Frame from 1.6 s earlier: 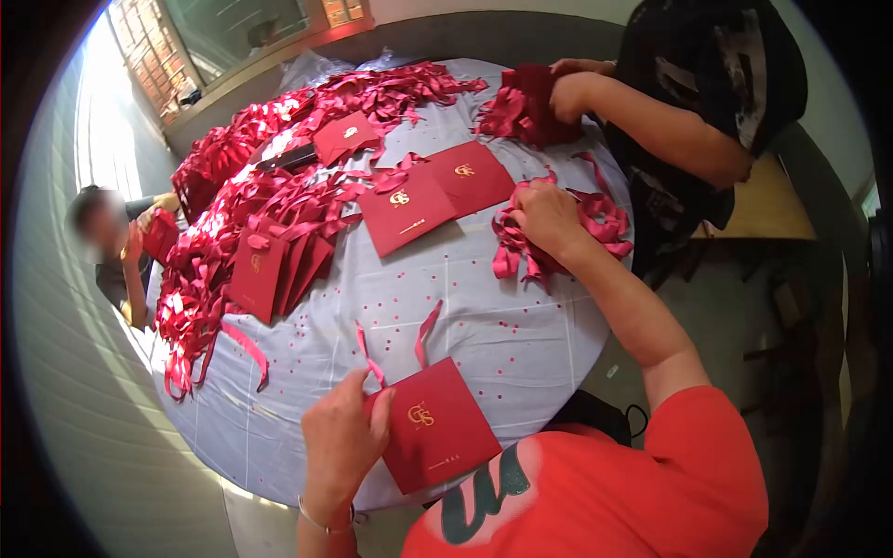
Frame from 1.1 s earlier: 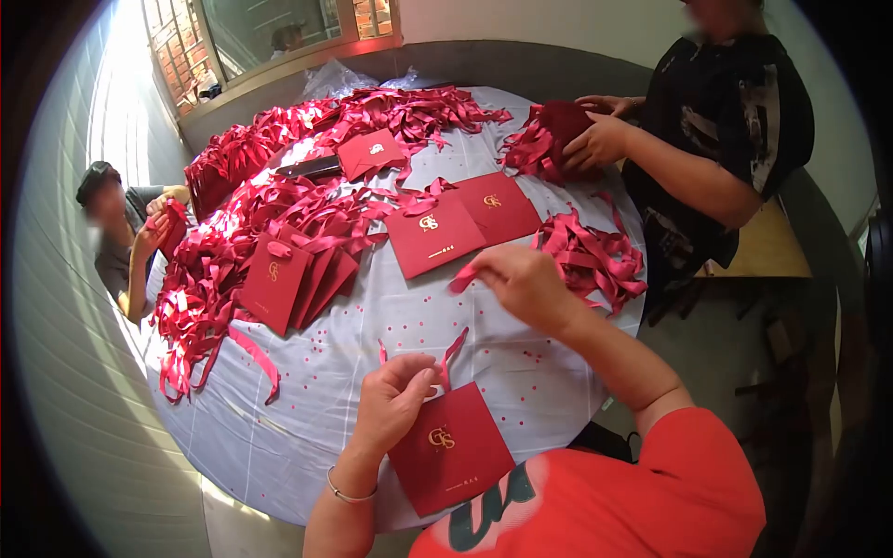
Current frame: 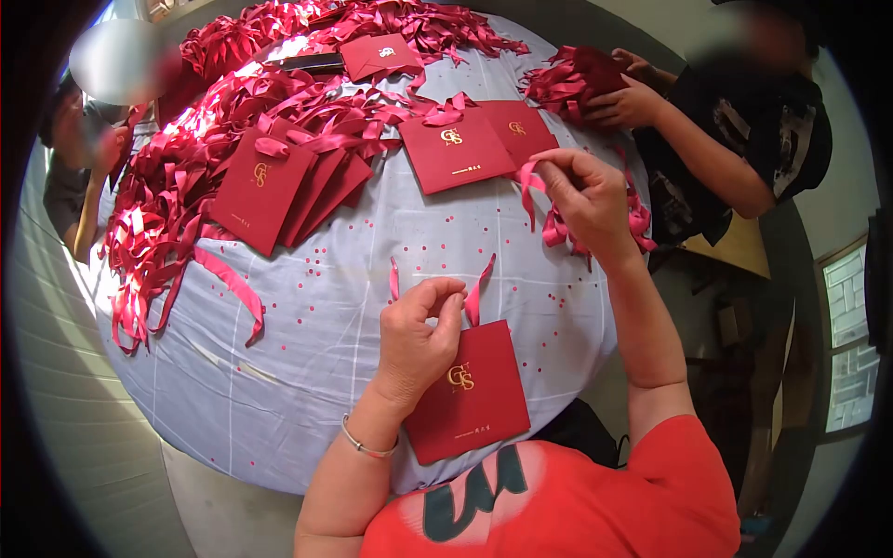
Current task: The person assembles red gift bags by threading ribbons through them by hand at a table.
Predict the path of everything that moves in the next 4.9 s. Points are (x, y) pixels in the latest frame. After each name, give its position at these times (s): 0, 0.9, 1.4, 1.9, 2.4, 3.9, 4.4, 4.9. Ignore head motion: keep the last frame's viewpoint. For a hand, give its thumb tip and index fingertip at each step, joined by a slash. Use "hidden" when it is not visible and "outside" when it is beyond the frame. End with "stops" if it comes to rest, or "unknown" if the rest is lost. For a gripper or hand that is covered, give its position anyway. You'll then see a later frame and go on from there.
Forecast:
pink satin ribbon: (532, 184) (433, 281) (445, 301) (475, 264) (465, 265) (487, 282) stops
left hand: (459, 299)/(455, 281) (373, 256)/(401, 274) (449, 290)/(458, 296) (482, 350)/(468, 342) (478, 341)/(472, 324) (450, 340)/(462, 324) (459, 342)/(468, 323) (460, 344)/(471, 322)
right hand: (542, 166)/(534, 160) (456, 280)/(433, 238) (451, 307)/(436, 292) (512, 210)/(502, 213) (471, 262)/(469, 259) (494, 341)/(495, 335) (498, 335)/(503, 330) (499, 342)/(504, 338)

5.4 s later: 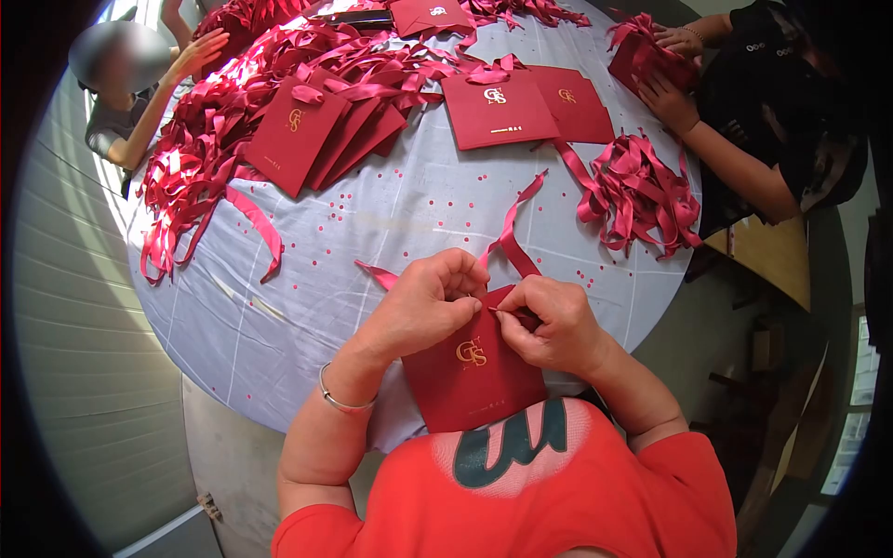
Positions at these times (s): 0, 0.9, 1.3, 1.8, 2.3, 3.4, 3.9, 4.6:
pink satin ribbon: (511, 241) (508, 237) (512, 238) (507, 258) (541, 305) (529, 268) (561, 266) (550, 257)
left hand: (475, 303)/(483, 281) (481, 299)/(481, 285) (486, 316)/(485, 293) (504, 330)/(510, 316) (514, 349)/(520, 340) (499, 329)/(498, 312) (488, 320)/(497, 306) (491, 317)/(495, 310)
right hand: (507, 313)/(514, 310) (495, 312)/(503, 305) (496, 326)/(502, 299) (512, 308)/(521, 304) (513, 333)/(526, 330) (527, 249)/(551, 272) (573, 251)/(573, 242) (581, 195)/(559, 184)

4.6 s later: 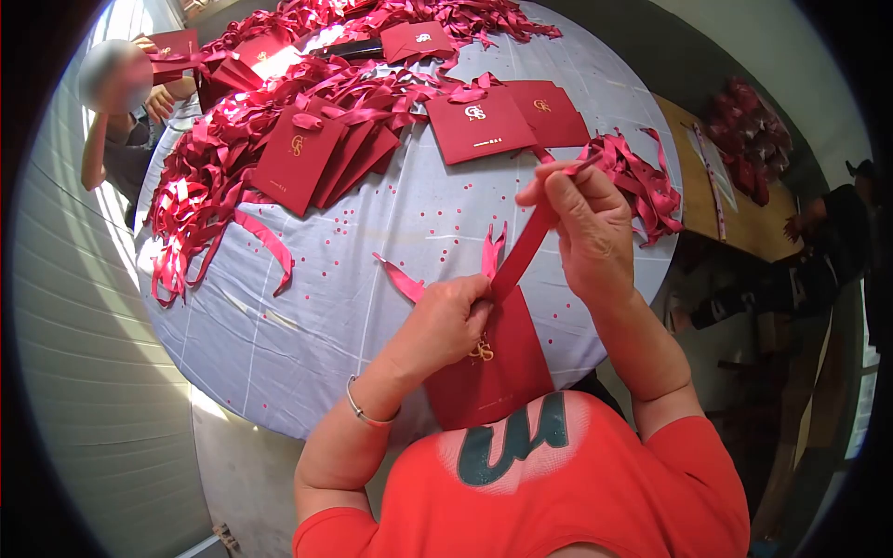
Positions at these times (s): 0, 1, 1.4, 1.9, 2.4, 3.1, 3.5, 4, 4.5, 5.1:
red gift bag with gold logo: (484, 357) (477, 355) (489, 355) (477, 358) (476, 360) (480, 363) (487, 361) (515, 364) (513, 371) (521, 371)
pink satin ribbon: (529, 237) (496, 302) (516, 307) (486, 303) (478, 315) (474, 312) (484, 317) (515, 341) (504, 347) (508, 350)
left hand: (487, 305)/(491, 299) (463, 297)/(466, 284) (443, 310)/(451, 303) (433, 320)/(442, 318) (431, 320)/(441, 317) (431, 319)/(443, 317) (437, 333)/(446, 322) (460, 359)/(466, 343) (460, 358)/(471, 345) (475, 354)/(473, 343)
right hand: (548, 182)/(529, 175) (495, 293)/(486, 281) (518, 299)/(513, 289) (486, 312)/(478, 297) (473, 334)/(464, 325) (453, 337)/(460, 339) (465, 291)/(468, 286) (464, 344)/(447, 334) (460, 320)/(451, 293) (495, 273)/(497, 259)

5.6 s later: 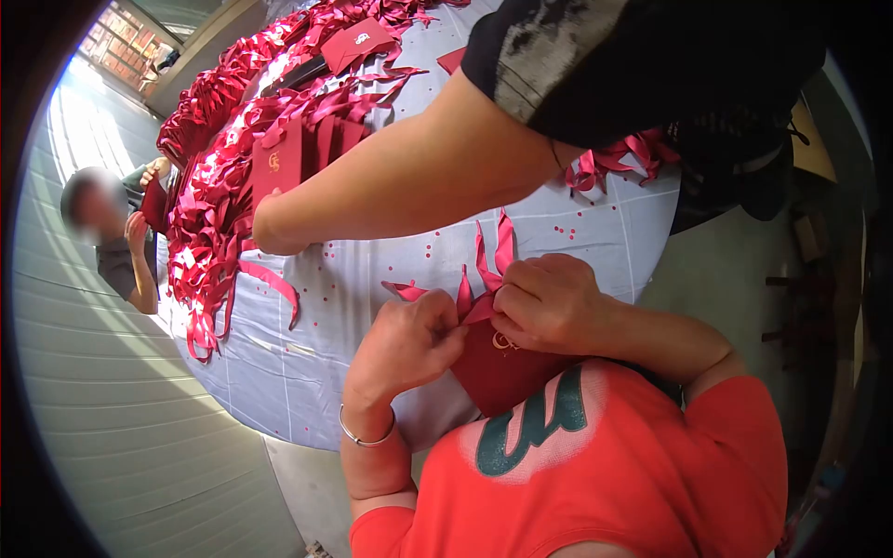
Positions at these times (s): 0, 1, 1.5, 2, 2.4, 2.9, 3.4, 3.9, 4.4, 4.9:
red gift bag with gold logo: (512, 353) (517, 351) (513, 343) (507, 339) (503, 345) (499, 344) (498, 345) (488, 319) (407, 174) (364, 131)
pink satin ribbon: (486, 307) (505, 332) (490, 309) (478, 302) (478, 305) (474, 308) (473, 308) (467, 283) (392, 117) (363, 94)
left hand: (460, 335)/(450, 325) (466, 346)/(469, 337) (453, 337)/(456, 332) (436, 319)/(420, 296) (449, 295)/(426, 317) (434, 269)/(435, 270) (393, 245)/(393, 247) (404, 250)/(373, 234) (317, 249)/(306, 238) (402, 247)/(363, 231)
right hand: (506, 309)/(516, 309) (478, 280)/(461, 276) (448, 241)/(446, 235) (478, 220)/(488, 209) (503, 282)/(522, 273) (502, 286)/(508, 275) (501, 288)/(505, 273) (497, 272)/(498, 250) (428, 109)/(434, 95) (382, 94)/(382, 83)

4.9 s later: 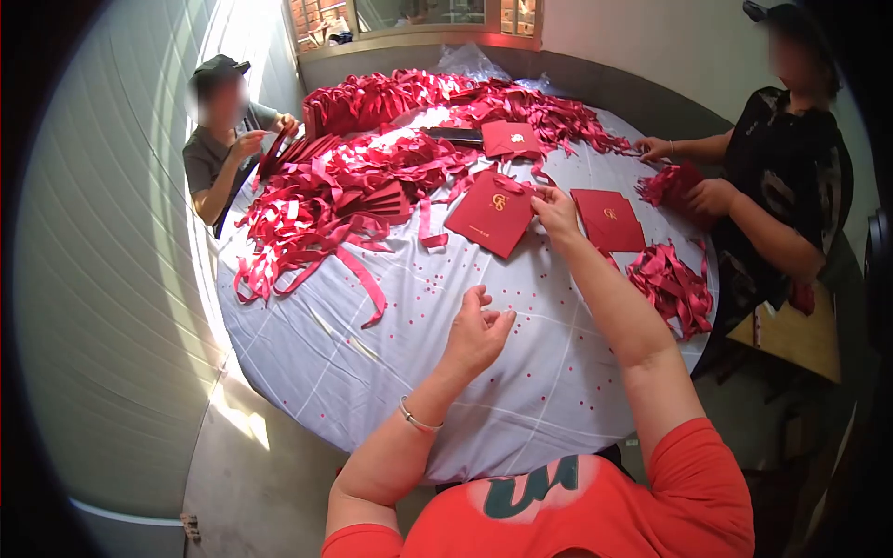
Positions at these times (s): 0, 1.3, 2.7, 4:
left hand: (511, 312)/(480, 287) (406, 210)/(389, 191) (397, 229)/(370, 191) (378, 210)/(366, 191)
right hand: (529, 195)/(531, 187) (498, 465)/(468, 457) (448, 382)/(449, 375) (448, 382)/(448, 376)

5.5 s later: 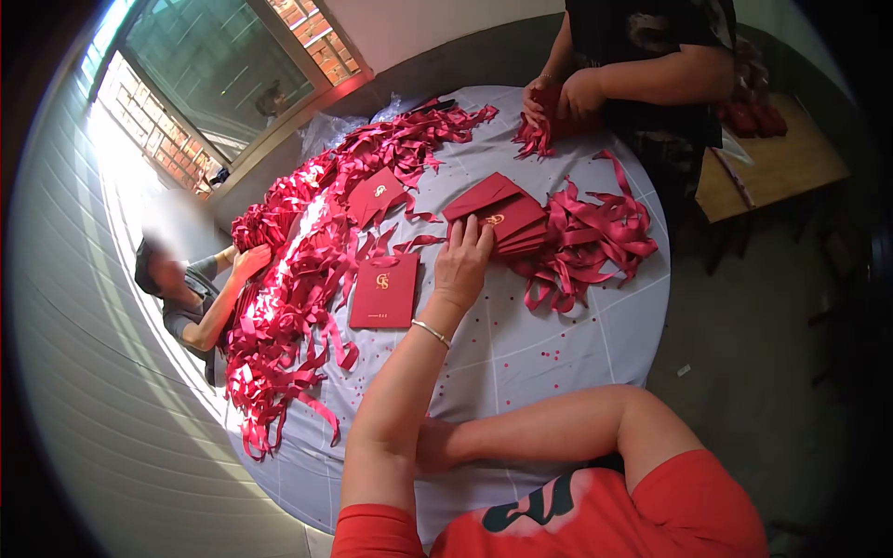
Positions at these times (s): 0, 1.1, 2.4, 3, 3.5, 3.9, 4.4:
stack of flat red gift bags: (497, 216) (502, 212) (478, 251) stops
left hand: (477, 252)/(485, 225) (477, 230)/(476, 226) (276, 363)/(263, 361) (283, 349)/(279, 347) (294, 342)/(280, 339) (292, 336)/(278, 335) (291, 329)/(277, 334)

